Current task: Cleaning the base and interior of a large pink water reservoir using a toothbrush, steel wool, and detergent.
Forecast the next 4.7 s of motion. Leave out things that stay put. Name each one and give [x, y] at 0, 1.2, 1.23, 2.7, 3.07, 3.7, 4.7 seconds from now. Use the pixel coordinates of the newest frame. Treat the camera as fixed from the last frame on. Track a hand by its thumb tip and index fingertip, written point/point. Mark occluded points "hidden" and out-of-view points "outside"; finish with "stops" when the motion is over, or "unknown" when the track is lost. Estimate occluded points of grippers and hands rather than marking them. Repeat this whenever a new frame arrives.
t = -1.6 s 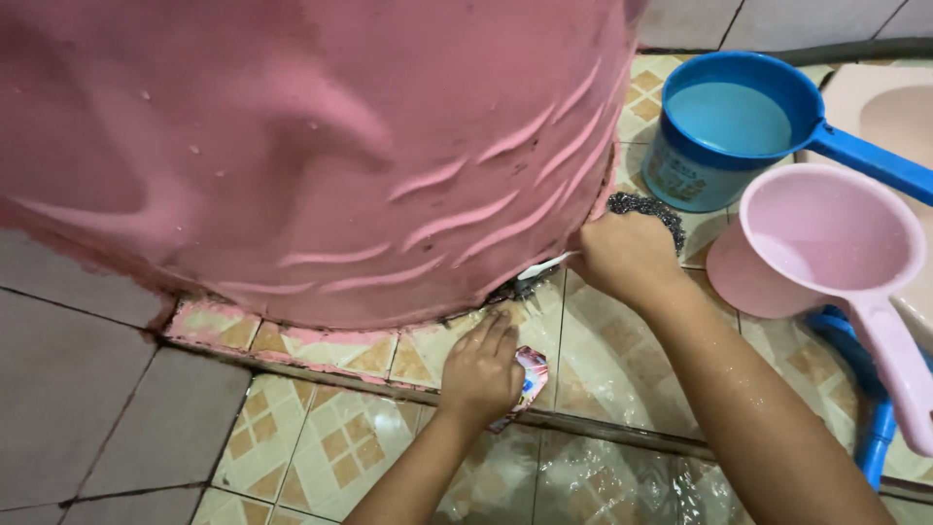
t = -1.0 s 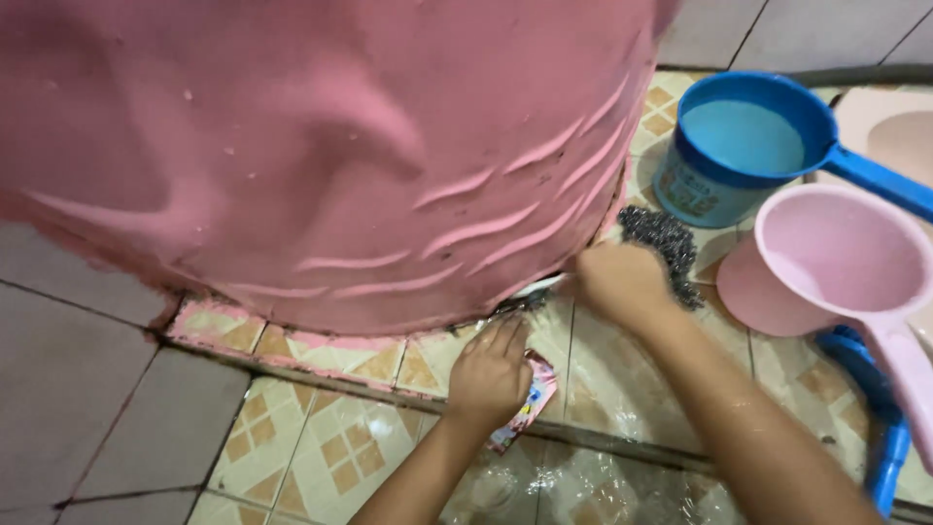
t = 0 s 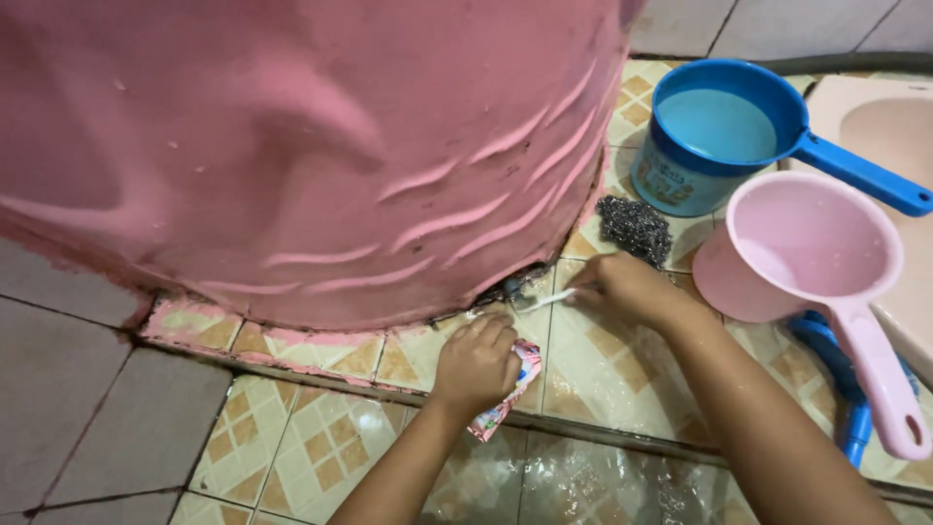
white toothbrush: [551, 299] [565, 268] [572, 269] [602, 281] stops
pink detergent sachet: [515, 388] [518, 383] [517, 385] [495, 421] [483, 418] stops
small dark drain plug: [515, 289] [515, 289] [515, 289] [525, 318] [509, 291] stops
left hand: [512, 351]/[512, 335] [510, 344]/[503, 339] [510, 343]/[504, 337] [488, 377]/[490, 364] [490, 348]/[495, 320] [491, 356]/[492, 330] [489, 357]/[490, 338]
right hand: [575, 304]/[570, 298] [581, 276]/[592, 269] [586, 278]/[593, 268] [518, 343]/[503, 318] [505, 304]/[519, 297] [501, 304]/[520, 292] [518, 289]/[525, 293]

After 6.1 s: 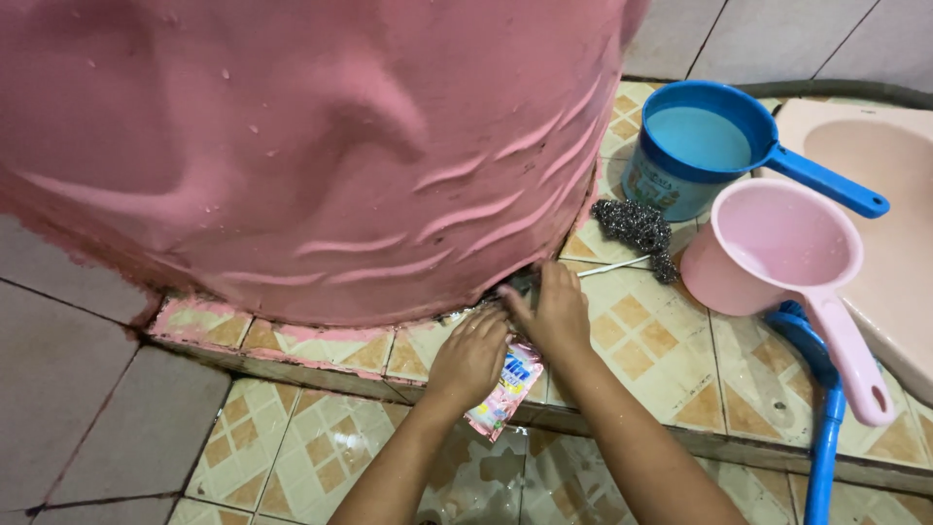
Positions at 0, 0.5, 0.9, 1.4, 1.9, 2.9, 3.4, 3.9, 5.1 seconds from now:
white toothbrush: [612, 267] [612, 267] [612, 267] [612, 267] [592, 271] [528, 285] [554, 271] [538, 283] [517, 267]
left hand: [505, 344]/[503, 321] [504, 341]/[504, 323] [504, 345]/[503, 323] [504, 343]/[505, 321] [511, 357]/[506, 352] stops
right hand: [513, 282]/[533, 274] [503, 295]/[525, 279] [503, 289]/[527, 284] [503, 290]/[531, 281] [616, 271]/[604, 255] [545, 291]/[546, 283] [579, 274]/[576, 269] [560, 286]/[563, 284] [555, 284]/[541, 271]

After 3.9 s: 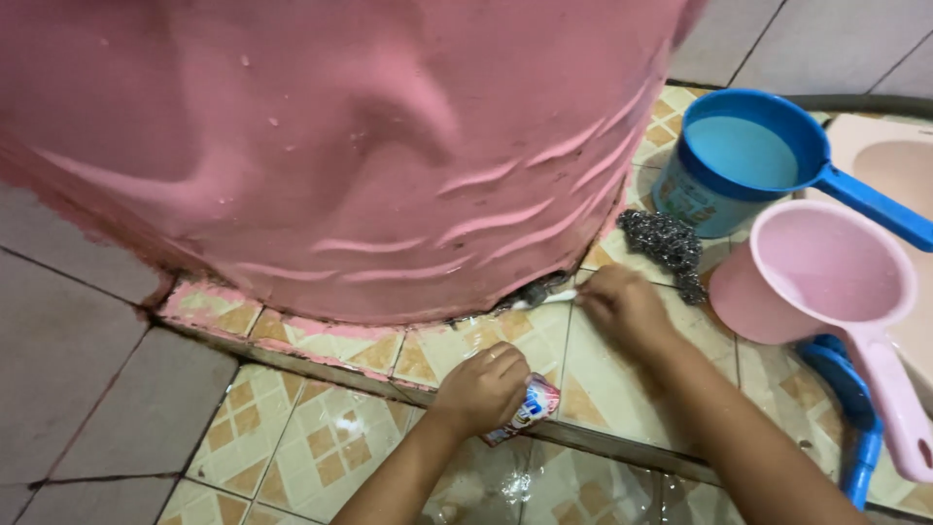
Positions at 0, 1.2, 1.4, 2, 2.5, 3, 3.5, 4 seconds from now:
white toothbrush: [558, 298] [538, 283] [525, 292] [532, 286] [530, 288] [534, 283] [529, 287] [577, 287]
right hand: [580, 301]/[583, 298] [577, 300]/[562, 285] [558, 301]/[555, 293] [561, 292]/[559, 286] [567, 294]/[557, 284] [567, 285]/[559, 275] [560, 290]/[558, 285] [600, 295]/[601, 290]

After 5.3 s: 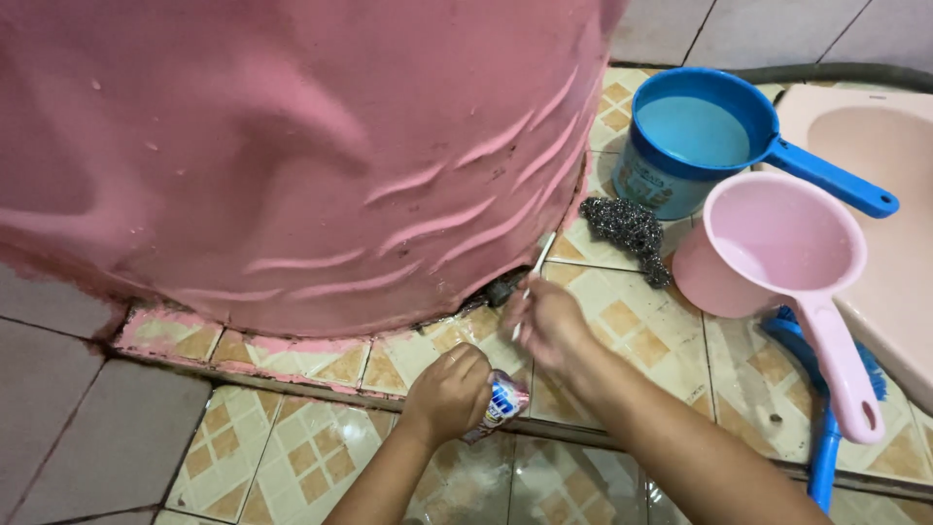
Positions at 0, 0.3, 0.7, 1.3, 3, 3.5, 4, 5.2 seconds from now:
white toothbrush: [532, 280] [551, 260] [543, 276] hidden hidden hidden hidden hidden
pink detergent sachet: [500, 403] [499, 396] [478, 389] [568, 314] hidden hidden hidden hidden
pink plastic water dipper: [774, 245] [774, 245] [761, 235] [839, 299] hidden hidden outside hidden
blue plastic water dipper: [695, 139] [695, 139] [695, 139] [695, 139] hidden outside stops
left hand: [488, 380]/[484, 375] [488, 368]/[482, 366] [468, 343]/[467, 346] [555, 269]/[551, 266] unknown
right hand: [523, 284]/[512, 291] [539, 265]/[535, 271] [705, 281]/[735, 215] [892, 416]/[874, 372] unknown

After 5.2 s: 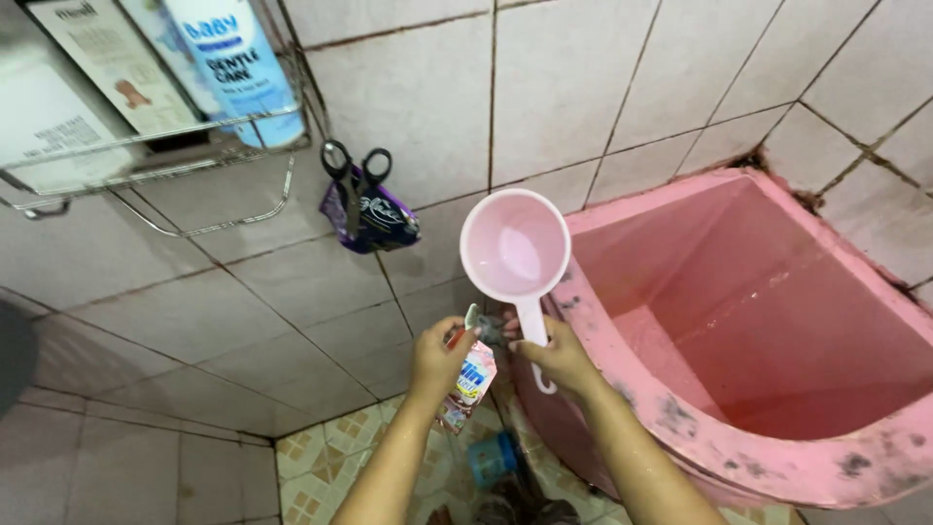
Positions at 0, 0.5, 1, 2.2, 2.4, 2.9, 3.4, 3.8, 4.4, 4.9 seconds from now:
white toothbrush: [469, 324] [442, 309] [489, 353] [489, 421] [509, 410] [461, 455] [438, 470] [450, 460] [484, 452] [572, 435]
pink detergent sachet: [468, 384] [429, 354] [482, 355] [497, 398] [504, 383] [434, 429] [409, 457] [419, 443] [462, 423] [563, 412]
pink plastic water dipper: [515, 248] [700, 255] [891, 236] [531, 293] [537, 289] [443, 353] [410, 374] [414, 358] [471, 343] [658, 282]
blue plastic tap handle: hidden outside outside outside outside [925, 173] [904, 149] [882, 154] [924, 140] [924, 140]
left hand: [477, 328]/[469, 329] [443, 316]/[438, 311] [496, 319]/[494, 298] [510, 347]/[513, 341] [511, 328]/[504, 314] [447, 385]/[452, 410] [407, 404]/[424, 416] [416, 396]/[431, 401] [473, 363]/[461, 369] [569, 361]/[575, 352]
right hand: [516, 343]/[511, 322] [668, 321]/[672, 307] [885, 268]/[874, 268] [613, 347]/[616, 355] [611, 359]/[590, 335] outside/[921, 173] [903, 186]/outside [907, 179]/[916, 173] [763, 253]/[779, 218] [713, 354]/[694, 338]

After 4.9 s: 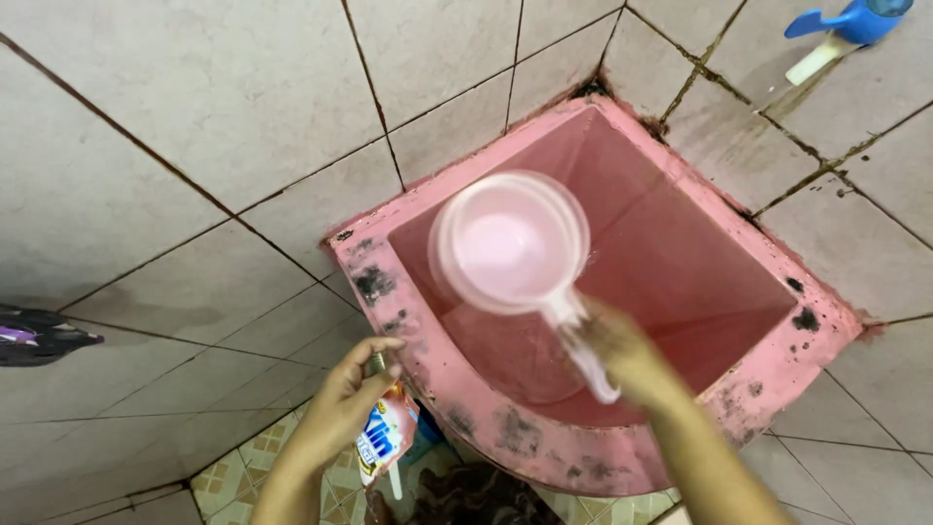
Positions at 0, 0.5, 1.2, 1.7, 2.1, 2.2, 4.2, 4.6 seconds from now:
white toothbrush: [392, 464] [370, 480] [337, 319] [362, 329] [339, 398] [352, 426] hidden hidden
pink detergent sachet: [383, 435] [358, 453] [361, 290] [373, 291] [345, 376] [354, 413] hidden outside
pink plastic water dipper: [510, 244] [727, 154] [497, 142] [392, 181] [671, 374] outside outside [850, 502]
steel wool scrubber: hidden hidden hidden hidden hidden [429, 494] hidden outside
left hand: [392, 368]/[405, 350] [358, 391]/[375, 355] [375, 236]/[373, 239] [376, 256]/[380, 247] [360, 342]/[362, 331] [376, 384]/[382, 366] unknown
right hand: [568, 331]/[553, 307] [730, 209]/[715, 208] [517, 258]/[508, 212] [429, 314]/[419, 271] [576, 479]/[591, 458] outside outside outside

